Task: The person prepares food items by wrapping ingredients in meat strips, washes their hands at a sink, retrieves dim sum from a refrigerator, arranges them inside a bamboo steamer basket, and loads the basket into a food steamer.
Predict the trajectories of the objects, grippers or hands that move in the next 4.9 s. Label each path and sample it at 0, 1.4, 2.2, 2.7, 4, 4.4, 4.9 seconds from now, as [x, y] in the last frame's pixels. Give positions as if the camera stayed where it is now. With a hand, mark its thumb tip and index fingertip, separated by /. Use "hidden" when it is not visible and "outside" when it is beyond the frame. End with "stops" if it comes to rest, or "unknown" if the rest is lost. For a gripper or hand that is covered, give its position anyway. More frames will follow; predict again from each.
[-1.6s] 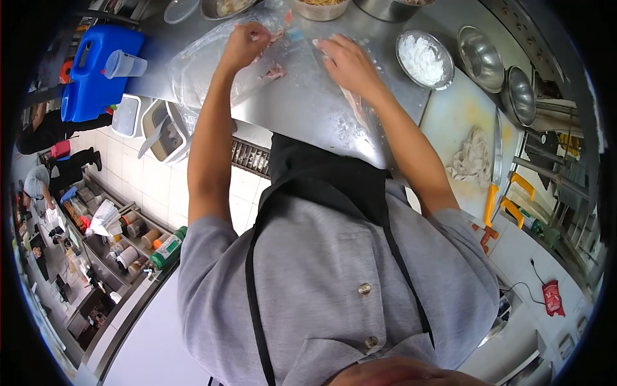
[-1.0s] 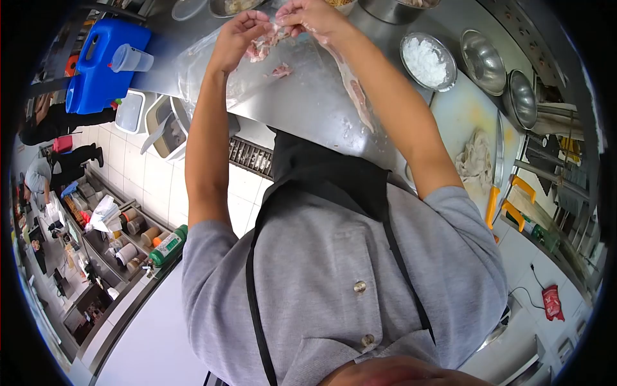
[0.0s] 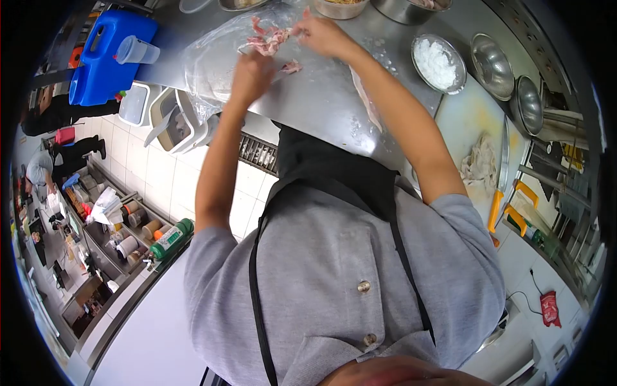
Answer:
clear plastic bag with meat scraps: [243, 56] [224, 78] [227, 81] [170, 138] hidden hidden hidden
left hand: [270, 67]/[271, 59] [183, 117]/[185, 118] [232, 91]/[199, 80] [165, 144]/[176, 134] [301, 177]/[300, 162] [352, 243]/[357, 240] [386, 356]/[388, 354]
right hand: [299, 39]/[295, 31] [284, 45]/[295, 38] [255, 55]/[265, 55] [170, 140]/[176, 136] [326, 303]/[329, 299] [328, 340]/[331, 338] [269, 316]/[267, 315]

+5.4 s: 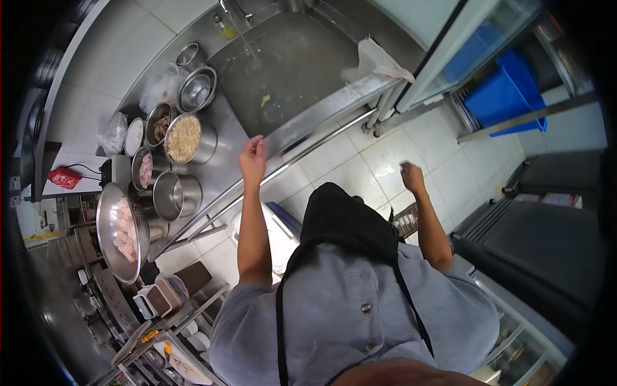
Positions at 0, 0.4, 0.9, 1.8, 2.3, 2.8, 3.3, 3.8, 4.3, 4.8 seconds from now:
left hand: [262, 141]/[262, 137] [243, 55]/[244, 54] [232, 59]/[233, 59] [241, 33]/[248, 31] [239, 65]/[242, 67] [227, 109]/[230, 112] [229, 111]/[229, 114] [235, 111]/[234, 114] stops
right hand: [402, 172]/[400, 166] [304, 47]/[302, 45] [248, 40]/[246, 40] [251, 24]/[254, 24] [261, 43]/[263, 46] [293, 93]/[298, 93] [295, 100]/[299, 99] [294, 101]/[298, 101] [294, 102]/[297, 101] [297, 98]/[297, 97]

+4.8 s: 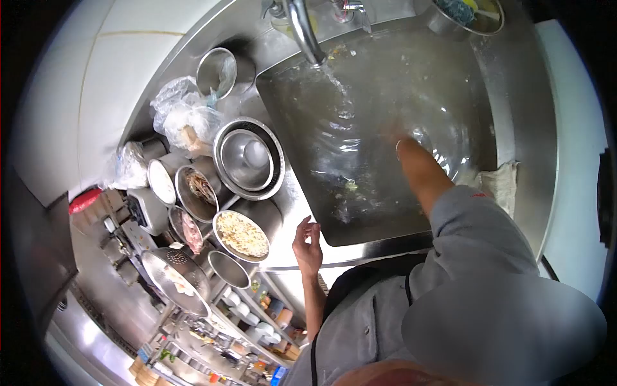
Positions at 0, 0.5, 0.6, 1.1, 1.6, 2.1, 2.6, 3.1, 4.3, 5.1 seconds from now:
small clump of white food scraps: hidden [339, 107] [300, 76] [231, 61] stops
pump bottle of yellow soap: [281, 19] [281, 19] [281, 19] [281, 19] [281, 19] [281, 19] [281, 19] [281, 19] hidden [263, 38]
left hand: [316, 225]/[310, 217] [322, 226]/[317, 217] [322, 228]/[316, 219] [320, 224]/[315, 214] [309, 142]/[320, 134] [311, 80]/[338, 62] [358, 76]/[334, 64] [312, 65]/[331, 67] [326, 122]/[354, 84] [291, 40]/[257, 48]
right hand: [384, 138]/[384, 131] [327, 134]/[324, 130] [284, 112]/[282, 108] [327, 76]/[327, 72] [287, 68]/[289, 70] [207, 54]/[207, 66] [249, 58]/[251, 56] [316, 91]/[315, 88] [239, 28]/[248, 28] [326, 46]/[334, 44]

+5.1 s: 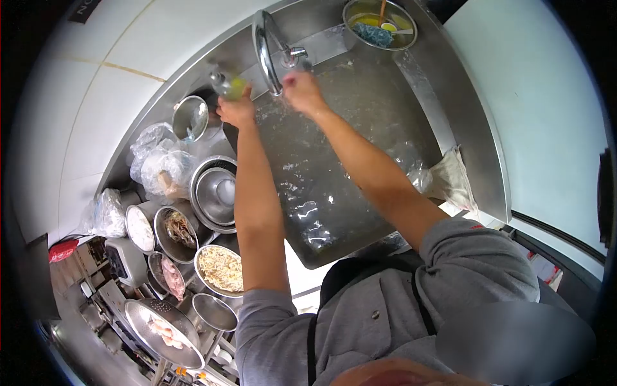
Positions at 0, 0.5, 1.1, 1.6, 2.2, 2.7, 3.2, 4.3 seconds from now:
plastic-wrapped pack of sliced meat: hidden hidden hidden [560, 305] [566, 291] [561, 289] [563, 290] [537, 310]
left hand: [251, 87]/[223, 97] [293, 100]/[294, 98] [365, 136]/[360, 130] [500, 243]/[499, 238] [540, 237]/[540, 233] [548, 237]/[548, 234] [544, 233]/[543, 229] [536, 263]/[526, 268]
right hand: [280, 86]/[285, 85] [316, 82]/[321, 76] [474, 266]/[478, 255] [506, 306]/[510, 303] [556, 281]/[553, 282] [550, 288]/[543, 296] [553, 289]/[549, 291] [531, 294]/[530, 293]

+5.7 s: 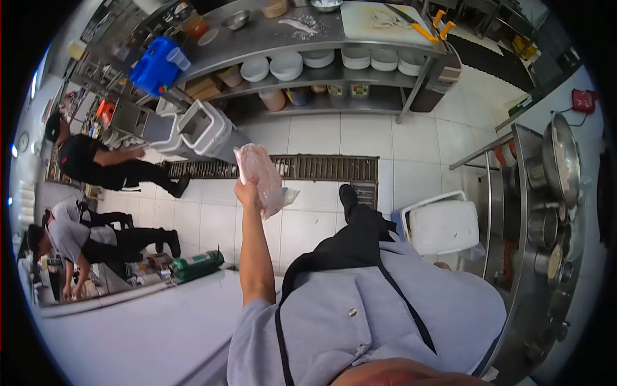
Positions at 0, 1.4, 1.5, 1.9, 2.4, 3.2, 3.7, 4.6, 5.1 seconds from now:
plastic-wrapped pack of sliced meat: [261, 179] [229, 28] [227, 31] [226, 31] [222, 28] [222, 28] [220, 36] [219, 40] [214, 43]
large knife with yellow handle: [411, 22] [401, 13] [406, 17] [395, 11] [237, 10] [227, 24] [284, 6] [414, 22] [391, 11]
left hand: [258, 176]/[252, 170] [247, 32]/[241, 21] [252, 33]/[246, 25] [233, 30]/[232, 33] [223, 31]/[222, 32] [223, 33]/[222, 33] [211, 52]/[210, 51] [226, 53]/[225, 54] [227, 52]/[224, 51]
right hand: [430, 264]/[429, 264] [409, 33]/[414, 26] [419, 34]/[423, 29] [399, 22]/[402, 12] [247, 29]/[250, 32] [231, 41]/[235, 45] [293, 22]/[297, 19] [413, 34]/[420, 34] [236, 47]/[237, 51]

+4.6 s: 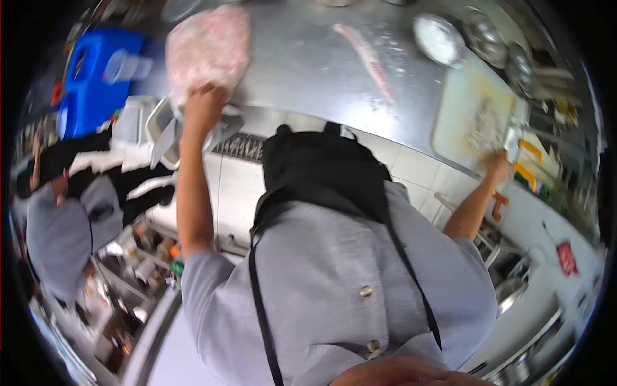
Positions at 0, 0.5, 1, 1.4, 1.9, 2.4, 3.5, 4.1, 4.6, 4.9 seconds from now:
plastic-wrapped pack of sliced meat: [208, 54] [198, 68] [200, 68] [206, 57] [210, 54] [209, 51] [217, 50] [227, 43] [228, 44] [221, 43]
left hand: [225, 97]/[223, 95] [227, 99]/[220, 93] [227, 92]/[222, 85] [233, 79]/[228, 77] [242, 73]/[236, 64] [228, 57]/[221, 58] [200, 73]/[188, 72] [202, 39]/[182, 26] [213, 28]/[211, 18] [205, 28]/[206, 19]
right hand: [496, 152]/[501, 152] [246, 98]/[249, 98] [228, 82]/[233, 92] [242, 82]/[249, 89] [252, 73]/[260, 77] [257, 68]/[268, 71] [244, 72]/[250, 67] [266, 41]/[270, 40] [251, 30]/[250, 25] [243, 35]/[243, 28]

